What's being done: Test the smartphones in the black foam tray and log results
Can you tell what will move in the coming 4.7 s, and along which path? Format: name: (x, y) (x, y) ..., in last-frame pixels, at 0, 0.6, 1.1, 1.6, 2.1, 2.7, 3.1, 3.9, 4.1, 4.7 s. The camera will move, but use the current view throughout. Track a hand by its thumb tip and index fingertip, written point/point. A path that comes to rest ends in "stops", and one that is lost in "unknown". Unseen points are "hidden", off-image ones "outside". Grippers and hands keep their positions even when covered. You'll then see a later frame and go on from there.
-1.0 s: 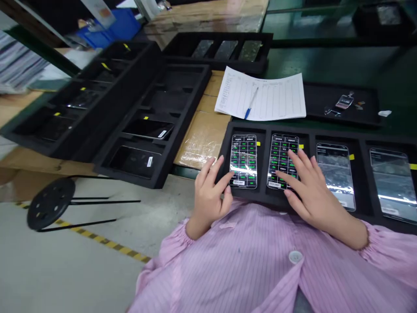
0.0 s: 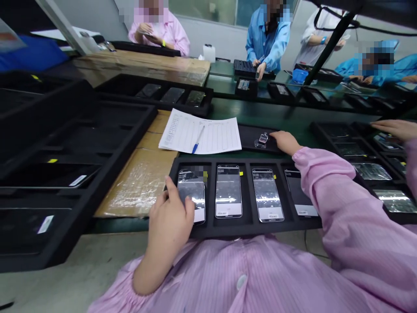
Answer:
smartphone with yellow tab: (192, 193) (196, 195) (194, 183) (212, 187) (215, 189) (209, 188) (216, 174) (223, 186) (219, 181) (211, 181)
small SIM card tray: hidden hidden hidden hidden hidden (271, 144) (238, 216) hidden hidden hidden
left hand: (187, 195)/(167, 176) (193, 192)/(192, 181) (192, 184)/(189, 172) (210, 187)/(205, 176) (214, 188)/(208, 177) (208, 188)/(203, 177) (213, 176)/(207, 169) (221, 187)/(212, 178) (218, 185)/(212, 178) (212, 185)/(203, 180)
right hand: (278, 140)/(270, 138) (278, 142)/(273, 139) (284, 139)/(280, 138) (274, 142)/(276, 140) (275, 141)/(278, 139) (270, 149)/(272, 145) (241, 217)/(239, 210) (230, 220)/(238, 211) (225, 218)/(232, 210) (224, 212)/(230, 210)

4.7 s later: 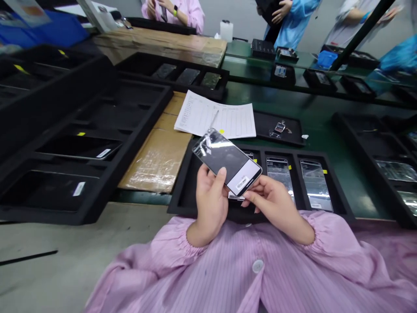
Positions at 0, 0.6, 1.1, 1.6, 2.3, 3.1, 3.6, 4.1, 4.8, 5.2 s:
smartphone with yellow tab: (227, 162) (207, 173) (208, 166) stops
smartphone with yellow tab: (246, 167) (246, 167) (246, 167) (246, 167) (252, 161) (253, 146) (254, 155) (258, 182) stops
smartphone with yellow tab: (280, 177) (280, 177) (280, 177) (280, 177) (280, 177) (280, 177) (280, 177) (280, 177) (292, 181) (286, 152)
small SIM card tray: hidden hidden (290, 131) (283, 195) (278, 188) (271, 185) hidden hidden hidden hidden
small SIM card tray: hidden hidden hidden hidden hidden hidden hidden hidden (313, 171) (317, 180)
left hand: (227, 166)/(217, 162) (210, 170)/(206, 158) (242, 170)/(235, 157) (240, 152)/(236, 155) (250, 161)/(246, 155) (253, 148)/(243, 135) (253, 154)/(246, 149) (255, 174)/(252, 150) (287, 167)/(283, 158) (277, 151)/(275, 146)
right hand: (237, 194)/(242, 194) (286, 125)/(289, 127) (296, 134)/(293, 132) (284, 193)/(283, 193) (280, 192)/(279, 197) (272, 185)/(271, 190) (268, 188)/(270, 185) (286, 134)/(289, 130) (315, 176)/(312, 179) (319, 183)/(323, 186)

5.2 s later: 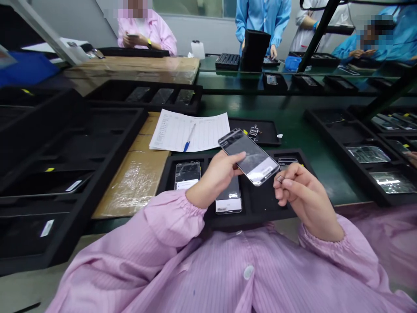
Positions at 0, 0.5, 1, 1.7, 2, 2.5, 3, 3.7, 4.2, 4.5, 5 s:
smartphone with yellow tab: (249, 156) (237, 151) (239, 151) (264, 180) stops
smartphone with yellow tab: (289, 163) (289, 163) (289, 163) (289, 163) (289, 163) (305, 183) (321, 164) (337, 156) (343, 147) (341, 151) (322, 161)
small SIM card tray: (280, 178) (261, 182) (261, 183) hidden hidden hidden hidden hidden hidden hidden hidden
small SIM card tray: hidden hidden hidden hidden (269, 127) (324, 185) (320, 198) (302, 191) hidden hidden hidden
left hand: (248, 156)/(246, 151) (235, 147)/(234, 146) (241, 150)/(237, 148) (268, 176)/(263, 164) (286, 177)/(286, 168) (298, 154)/(292, 152) (299, 162)/(298, 158) (297, 151)/(293, 145) (300, 150)/(295, 143) (297, 151)/(294, 146) (294, 160)/(292, 157)
right hand: (279, 181)/(286, 183) (262, 185)/(271, 182) (259, 185)/(270, 177) (257, 123)/(260, 129) (265, 120)/(269, 123) (331, 182)/(338, 177) (322, 198)/(324, 202) (304, 190)/(305, 199) (299, 187)/(298, 193) (298, 189)/(299, 190) (300, 191)/(299, 194)

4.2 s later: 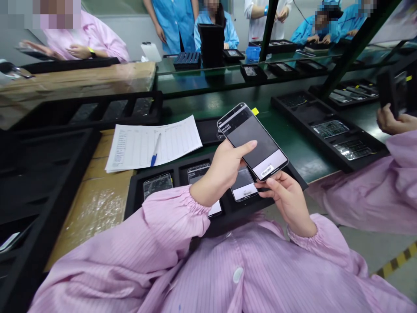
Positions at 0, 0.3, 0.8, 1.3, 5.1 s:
smartphone with yellow tab: (253, 142) (254, 146) (259, 155) (268, 160) (266, 168)
left hand: (259, 141)/(255, 135) (257, 143)/(255, 138) (261, 151)/(259, 149) (274, 152)/(270, 152) (101, 209)/(68, 200)
right hand: (266, 178)/(269, 183) (265, 180)/(269, 180) (269, 181)/(271, 183) (303, 167)/(300, 171) (270, 175)/(276, 160)

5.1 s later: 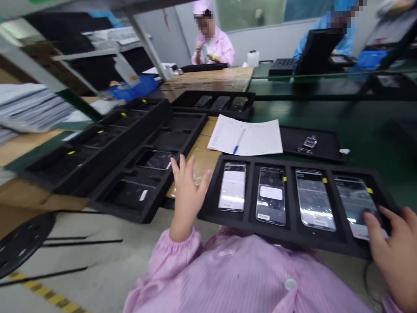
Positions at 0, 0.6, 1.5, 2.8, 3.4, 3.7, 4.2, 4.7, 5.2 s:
smartphone with yellow tab: (233, 186) (233, 186) (233, 186) (233, 186) (233, 186) (233, 186) (233, 186) (235, 183) (256, 187)
left hand: (207, 170)/(193, 156) (268, 212)/(274, 200) (254, 193)/(259, 187) (253, 196)/(259, 194) (254, 199)/(260, 196) (234, 187)/(240, 179) (233, 190)/(225, 171) (231, 172)/(229, 169) (253, 192)/(251, 172)
right hand: (366, 218)/(377, 202) (318, 205)/(316, 182) (318, 205)/(309, 190) (325, 208)/(325, 191) (323, 212)/(315, 201) (323, 214)/(315, 203) (321, 213)/(314, 203) (323, 213)/(316, 203) (269, 243)/(261, 216)

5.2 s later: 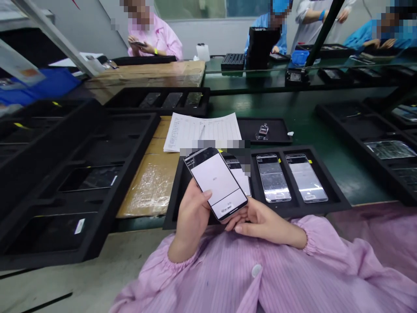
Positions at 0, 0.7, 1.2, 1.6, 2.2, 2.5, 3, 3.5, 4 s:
smartphone with yellow tab: (216, 183) (190, 187) (199, 187) stops
left hand: (212, 188)/(210, 169) (183, 178)/(182, 174) (197, 174)/(195, 170) (202, 191)/(199, 178) (202, 226)/(213, 211) (200, 228)/(209, 212) (188, 218)/(197, 196) (194, 225)/(203, 201) (198, 206)/(204, 185)
right hand: (232, 232)/(225, 209) (250, 197)/(246, 180) (307, 175)/(303, 171) (317, 184)/(311, 174) (305, 212)/(290, 201) (277, 216)/(263, 211) (259, 217)/(247, 209) (339, 202)/(329, 182) (334, 196)/(327, 181)

